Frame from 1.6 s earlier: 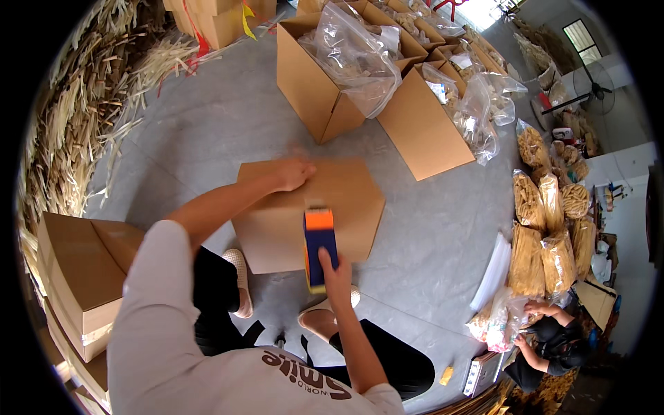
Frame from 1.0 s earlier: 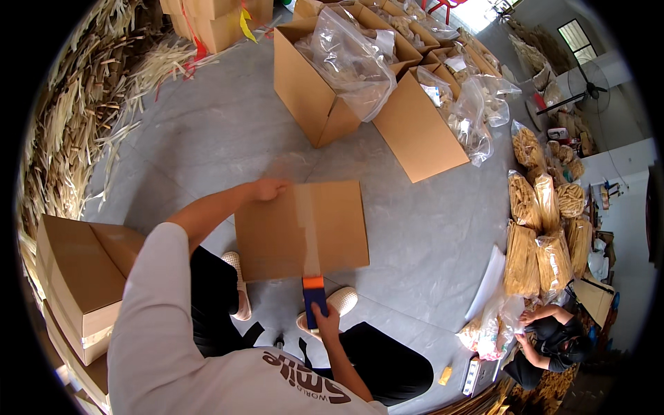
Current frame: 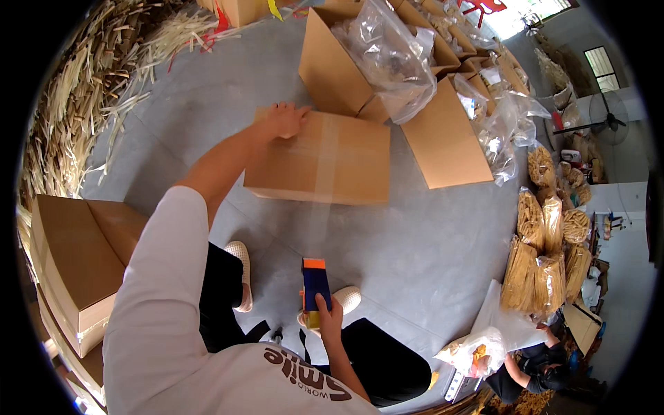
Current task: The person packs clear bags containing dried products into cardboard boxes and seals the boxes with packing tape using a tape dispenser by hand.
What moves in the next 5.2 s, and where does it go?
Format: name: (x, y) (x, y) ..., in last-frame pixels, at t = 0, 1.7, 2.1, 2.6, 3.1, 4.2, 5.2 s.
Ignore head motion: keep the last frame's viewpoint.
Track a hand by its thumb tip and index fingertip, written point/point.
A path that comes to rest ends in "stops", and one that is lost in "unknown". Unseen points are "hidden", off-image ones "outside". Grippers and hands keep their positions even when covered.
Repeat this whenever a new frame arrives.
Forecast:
blue and orange tape dispenser: (315, 287) (335, 251) (410, 271) (413, 284) (425, 283) (380, 317) (394, 338)
cardboard box: (320, 158) (196, 163) (182, 164) (146, 163) stops
cardboard box: (350, 67) (350, 67) (350, 67) (362, 76) (338, 116) (306, 272) (306, 272)
clear bag of dried products: (385, 60) (385, 60) (385, 60) (385, 60) (355, 124) (311, 276) (310, 264)
left hand: (303, 118)/(308, 108) (251, 189)/(260, 154) (222, 179)/(213, 162) (335, 100)/(364, 86) (329, 177)/(327, 176) (319, 305)/(327, 267) (313, 291)/(333, 279)
right hand: (318, 294)/(313, 295) (345, 257)/(338, 256) (427, 280)/(417, 276) (434, 299)/(419, 289) (447, 298)/(433, 285) (375, 335)/(389, 324) (391, 358)/(399, 347)

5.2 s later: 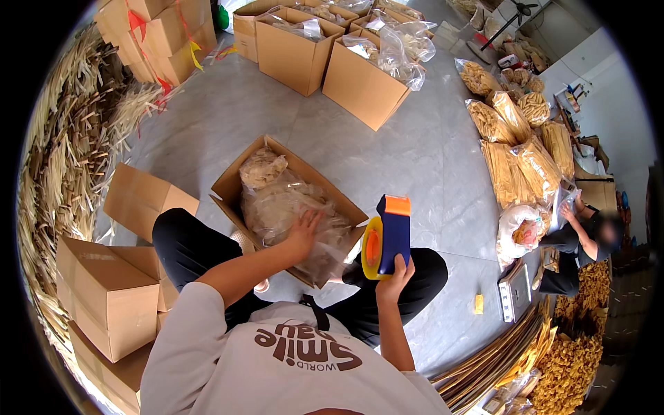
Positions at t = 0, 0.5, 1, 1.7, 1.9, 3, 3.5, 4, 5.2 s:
blue and orange tape dispenser: (389, 239) (370, 233) (374, 236) (371, 232) (376, 237) (375, 231) (372, 230) stops
left hand: (312, 246)/(323, 228) (311, 247)/(325, 227) (318, 264)/(331, 248) (305, 252)/(323, 221) (307, 259)/(319, 233) (281, 194)/(270, 177) (254, 182)/(259, 174) (255, 181)/(256, 181) (283, 204)/(284, 165)
right hand: (395, 256)/(401, 248) (386, 247)/(385, 240) (387, 253)/(387, 244) (379, 253)/(386, 243) (382, 257)/(386, 245) (391, 247)/(389, 240) (383, 248)/(386, 241) (383, 253)/(383, 244) (379, 250)/(380, 243)

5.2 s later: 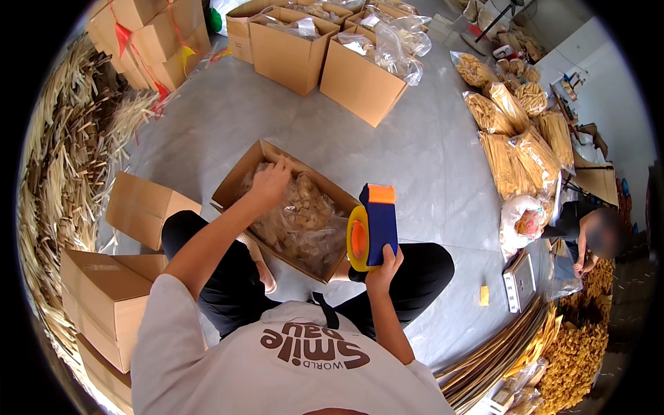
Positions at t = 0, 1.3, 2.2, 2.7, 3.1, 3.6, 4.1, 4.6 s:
blue and orange tape dispenser: (375, 228) (379, 232) (396, 242) (395, 244) (368, 242) (325, 212) (326, 217) (331, 212)
clear bag of dried products: (296, 216) (329, 226) (294, 212) (297, 210) (286, 206) (274, 203) stops
left hand: (288, 205)/(287, 165) (289, 195)/(304, 181) (306, 262)/(318, 262) (327, 259)/(342, 244) (320, 255)/(337, 244) (273, 194)/(268, 170) (242, 247)/(256, 213) (267, 218)/(271, 178)
right hand: (386, 248)/(387, 240) (395, 249)/(389, 242) (412, 256)/(408, 252) (409, 260)/(405, 253) (383, 257)/(379, 249) (333, 218)/(329, 219) (336, 226)/(334, 225) (343, 226)/(344, 218)

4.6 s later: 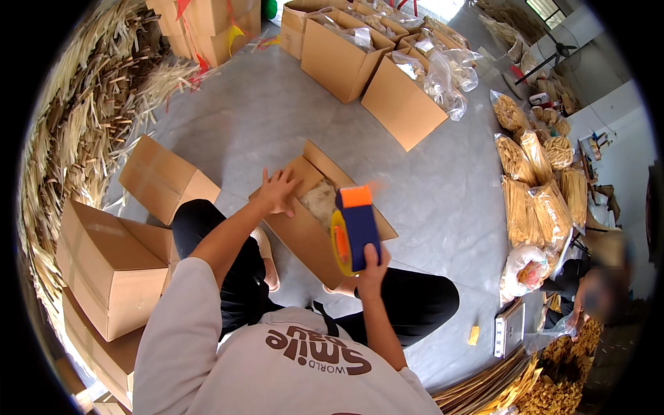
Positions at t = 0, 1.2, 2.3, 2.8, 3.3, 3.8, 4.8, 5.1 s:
blue and orange tape dispenser: (356, 228) (355, 214) (352, 197) (367, 187) (350, 195) (338, 224) (357, 180) (317, 185)
cardboard box: (320, 218) (310, 223) (305, 224) (309, 224) (309, 226) (316, 225) (317, 226) (314, 231)
left hand: (287, 218)/(299, 179) (312, 226)/(309, 204) (303, 233)/(309, 211) (302, 234)/(309, 214) (304, 236)/(311, 212) (300, 206)/(298, 204) (290, 187)/(287, 183) (291, 187)/(289, 182)
right hand: (365, 244)/(366, 236) (371, 212)/(361, 217) (368, 207)/(366, 210) (393, 190)/(383, 185) (373, 190)/(363, 194) (350, 232)/(350, 229) (383, 173)/(368, 169) (341, 189)/(338, 188)

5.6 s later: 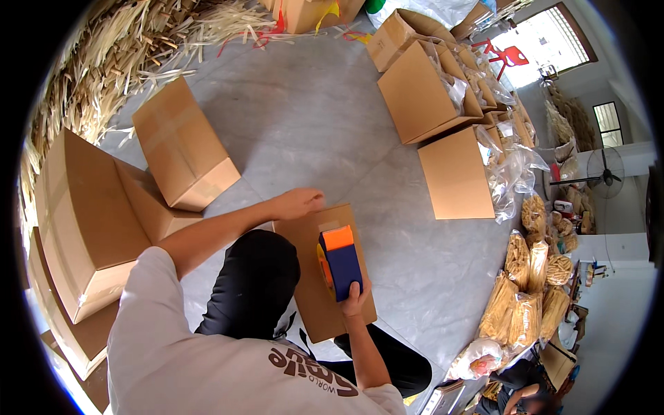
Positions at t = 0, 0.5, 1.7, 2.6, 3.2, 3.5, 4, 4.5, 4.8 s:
blue and orange tape dispenser: (340, 262) (333, 248) (331, 272) (333, 263) (319, 266) (333, 290) (409, 292) (378, 302) (359, 279)
cardboard box: (326, 272) (326, 272) (325, 269) (312, 189) (313, 193) (298, 192) (347, 228) stops
left hand: (319, 203)/(316, 201) (316, 208)/(315, 209) (311, 204)/(306, 203) (315, 213)/(326, 185) (314, 210)/(326, 180) (281, 146)/(265, 131) (329, 217)/(320, 218) (384, 249)/(379, 261) (366, 232)/(361, 236)
right hand: (353, 282)/(353, 271) (343, 270)/(346, 258) (341, 290)/(342, 282) (340, 277)/(341, 274) (306, 264)/(318, 272) (349, 286)/(341, 285) (426, 316)/(418, 299) (383, 338)/(375, 318) (350, 310)/(358, 295)

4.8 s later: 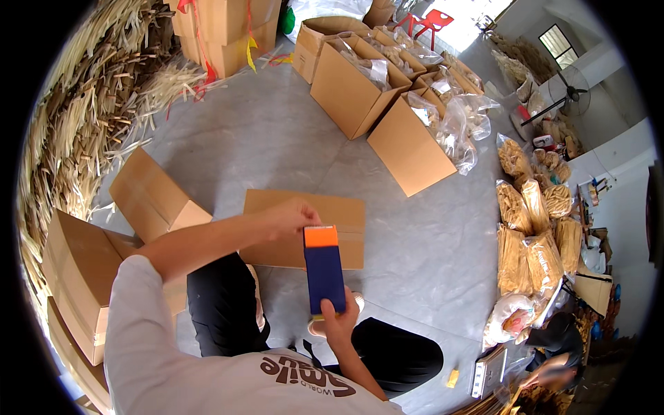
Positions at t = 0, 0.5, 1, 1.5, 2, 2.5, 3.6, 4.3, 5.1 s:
blue and orange tape dispenser: (324, 270) (309, 314) (311, 263) (310, 261) (316, 276) (324, 238) (352, 264) (259, 126) (296, 237)
cardboard box: (302, 229) (302, 247) (305, 213) (308, 196) (309, 222) (313, 178) (312, 237) (184, 151) (114, 200)
left hand: (320, 226)/(318, 231) (306, 205)/(302, 204) (318, 173)/(316, 165) (296, 161)/(302, 159) (297, 183)/(298, 178) (297, 149)/(298, 142) (296, 227)/(292, 213) (150, 175)/(143, 161) (140, 222)/(126, 188)
right hand: (322, 301)/(330, 287) (304, 328)/(311, 324) (311, 269)/(311, 272) (309, 262)/(311, 268) (316, 280)/(317, 284) (328, 243)/(324, 247) (355, 261)/(351, 270) (255, 122)/(262, 133) (302, 248)/(299, 242)

